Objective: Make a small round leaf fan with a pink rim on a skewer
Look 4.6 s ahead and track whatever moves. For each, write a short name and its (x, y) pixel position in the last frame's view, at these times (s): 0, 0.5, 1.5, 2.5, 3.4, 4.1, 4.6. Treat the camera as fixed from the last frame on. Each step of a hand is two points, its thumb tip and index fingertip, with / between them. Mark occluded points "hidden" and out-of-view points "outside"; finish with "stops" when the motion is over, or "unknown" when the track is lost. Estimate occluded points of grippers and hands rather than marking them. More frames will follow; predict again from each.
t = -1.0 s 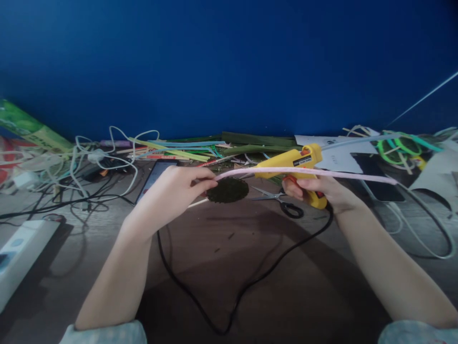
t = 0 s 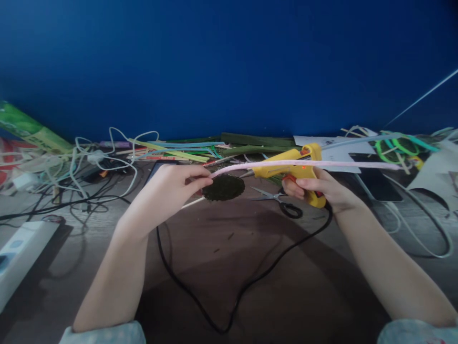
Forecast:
yellow hot glue gun: (295, 167) (295, 167) (293, 167) (261, 191) (268, 198) stops
round green leaf fan on a skewer: (224, 188) (222, 188) (219, 183) (228, 187) (240, 198) (242, 191) (244, 187)
pink pipe cleaner: (302, 163) (298, 165) (289, 150) (296, 152) (331, 184) (332, 179) (327, 180)
left hand: (211, 179)/(211, 183) (210, 179)/(210, 181) (206, 176)/(205, 180) (213, 181)/(214, 182) (226, 188)/(229, 195) (226, 183)/(225, 185) (226, 179)/(226, 182)
right hand: (296, 182)/(287, 179) (296, 183)/(286, 180) (293, 182)/(296, 189) (256, 195)/(256, 201) (278, 190)/(268, 172) (283, 178)/(274, 178) (280, 177)/(272, 177)

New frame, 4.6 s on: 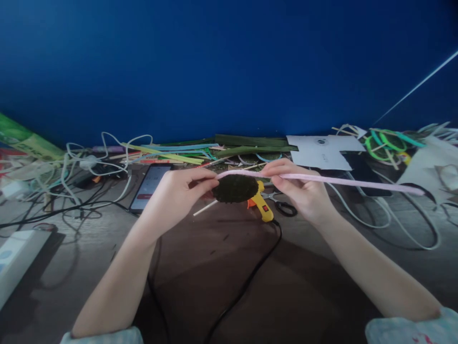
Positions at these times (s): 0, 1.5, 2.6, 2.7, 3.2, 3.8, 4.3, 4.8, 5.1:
yellow hot glue gun: (260, 199) (260, 199) (260, 199) (260, 199) (255, 195) (252, 192) (270, 162) (275, 163) (277, 171)
round green leaf fan on a skewer: (235, 188) (248, 188) (246, 229) (247, 230) (232, 217) (224, 206) (219, 203) (218, 200) (221, 197)
pink pipe cleaner: (315, 179) (307, 189) (296, 203) (296, 204) (268, 171) (257, 149) (251, 149) (250, 147) (250, 143)
left hand: (218, 181)/(219, 184) (233, 182)/(232, 188) (241, 211)/(238, 215) (241, 212)/(236, 220) (226, 203)/(221, 210) (214, 193)/(209, 198) (210, 193)/(205, 200) (209, 189)/(202, 200) (209, 189)/(207, 195)
right hand: (271, 178)/(263, 177) (264, 184)/(262, 173) (251, 212)/(239, 209) (251, 213)/(239, 211) (256, 192)/(257, 194) (257, 203)/(257, 198) (269, 183)/(266, 173) (280, 186)/(268, 176) (285, 195)/(271, 190)

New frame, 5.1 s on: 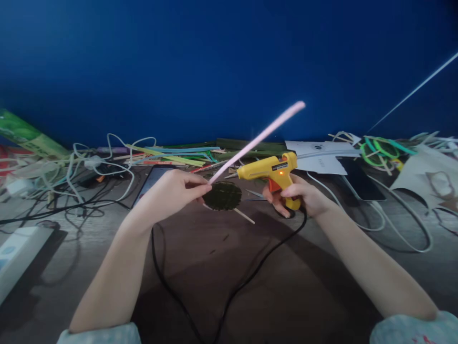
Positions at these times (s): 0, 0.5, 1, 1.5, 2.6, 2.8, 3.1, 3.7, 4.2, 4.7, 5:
yellow hot glue gun: (276, 172) (280, 174) (281, 177) (282, 176) (283, 174) (283, 172) (286, 172) (288, 170) (291, 170) stops
round green leaf fan on a skewer: (222, 197) (228, 198) (230, 201) (231, 203) (230, 202) stops
pink pipe cleaner: (250, 146) (269, 152) (290, 158) (287, 153) (279, 146) (277, 146) (273, 147) (270, 147) (268, 145) stops
left hand: (211, 189)/(209, 194) (215, 189)/(215, 193) (219, 193)/(218, 198) (220, 193)/(219, 199) (220, 192)/(218, 197) (218, 191)/(216, 197) (218, 191)/(216, 196) (216, 192)/(214, 198) stops
right hand: (283, 195)/(270, 190) (279, 192)/(271, 194) (279, 196)/(275, 197) (279, 195)/(276, 198) (279, 191)/(277, 194) (280, 191)/(277, 193) (283, 190)/(279, 192) (286, 190)/(283, 192) stops

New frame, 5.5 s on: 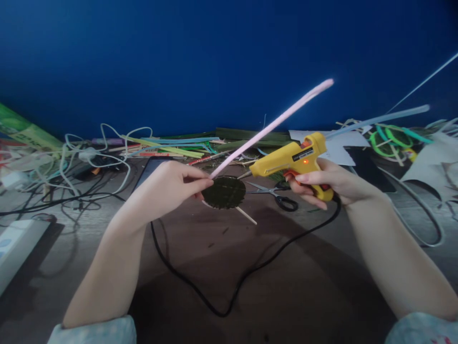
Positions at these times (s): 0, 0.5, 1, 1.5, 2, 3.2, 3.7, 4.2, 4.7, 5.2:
yellow hot glue gun: (297, 160) (272, 171) (257, 179) (253, 185) (252, 180) stops
round green leaf fan on a skewer: (224, 192) (225, 194) (229, 200) (232, 204) (235, 204) (233, 196) (234, 192) (242, 215) (246, 225) (247, 225)
pink pipe cleaner: (264, 133) (267, 132) (279, 140) (280, 146) (299, 155) (278, 176) (268, 178) (261, 193) (264, 203) (263, 202)
left hand: (213, 184)/(209, 190) (213, 184)/(209, 192) (218, 189)/(215, 196) (222, 190)/(219, 202) (226, 192)/(225, 201) (216, 183)/(216, 189) (218, 178)/(216, 188) (227, 180)/(227, 194) (238, 209)/(234, 217) (240, 210)/(228, 222)
right hand: (294, 180)/(289, 183) (269, 177)/(265, 181) (253, 185)/(266, 194) (256, 183)/(267, 191) (266, 186)/(253, 164) (268, 179)/(262, 179) (261, 183)/(257, 177) (251, 197)/(250, 195) (250, 209)/(248, 210) (250, 207)/(244, 207)

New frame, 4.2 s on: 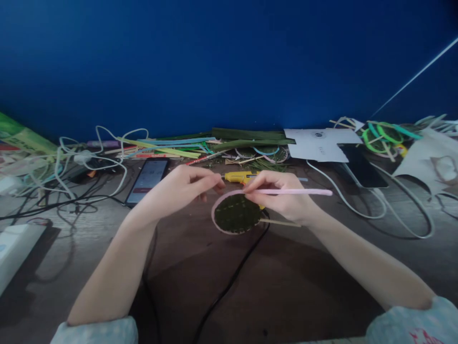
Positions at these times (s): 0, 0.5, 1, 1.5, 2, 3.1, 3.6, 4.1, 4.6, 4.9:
yellow hot glue gun: (245, 179) (245, 179) (245, 179) (249, 183) (246, 184) (258, 170) (257, 171) (259, 170) stops
round green leaf fan on a skewer: (238, 213) (242, 223) (243, 223) (221, 207) (212, 201) (214, 205) stops
pink pipe cleaner: (256, 191) (259, 201) (258, 200) (234, 178) (223, 170) (229, 174) stops
left hand: (222, 180)/(223, 193) (234, 208)/(230, 215) (236, 208)/(225, 221) (215, 196)/(206, 211) (204, 190)/(194, 205) (204, 192)/(201, 201) (205, 193)/(201, 203) stops
right hand: (246, 196)/(246, 193) (246, 207)/(243, 208) (246, 205)/(240, 206) (261, 180)/(264, 185) (248, 192)/(260, 191) (262, 179)/(256, 179) (261, 180)/(255, 180) (261, 180)/(257, 180) stops

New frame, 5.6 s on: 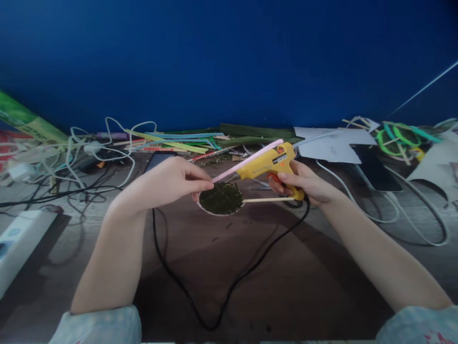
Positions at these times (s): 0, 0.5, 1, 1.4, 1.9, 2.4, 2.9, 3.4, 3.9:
yellow hot glue gun: (273, 163) (276, 164) (278, 164) (279, 163) (280, 162) (280, 162) (279, 163) (255, 182) (253, 191)
round green leaf fan on a skewer: (220, 199) (220, 198) (220, 197) (219, 197) (218, 197) (217, 195) (215, 195) (226, 202) (230, 211)
pink pipe cleaner: (238, 166) (237, 166) (237, 165) (237, 163) (235, 163) (233, 160) (231, 160) (242, 164) (248, 177)
left hand: (214, 185)/(205, 198) (212, 185)/(204, 197) (212, 184)/(202, 197) (210, 184)/(201, 197) (210, 184)/(200, 197) (208, 182)/(198, 196) (209, 182)/(197, 196) (218, 187)/(212, 196) (225, 193)/(219, 205)
right hand: (276, 175)/(271, 175) (278, 174)/(273, 174) (280, 175)/(275, 175) (280, 174)/(277, 175) (283, 174)/(275, 174) (283, 174)/(278, 174) (280, 175)/(276, 174) (257, 190)/(253, 186) (259, 191)/(259, 194)

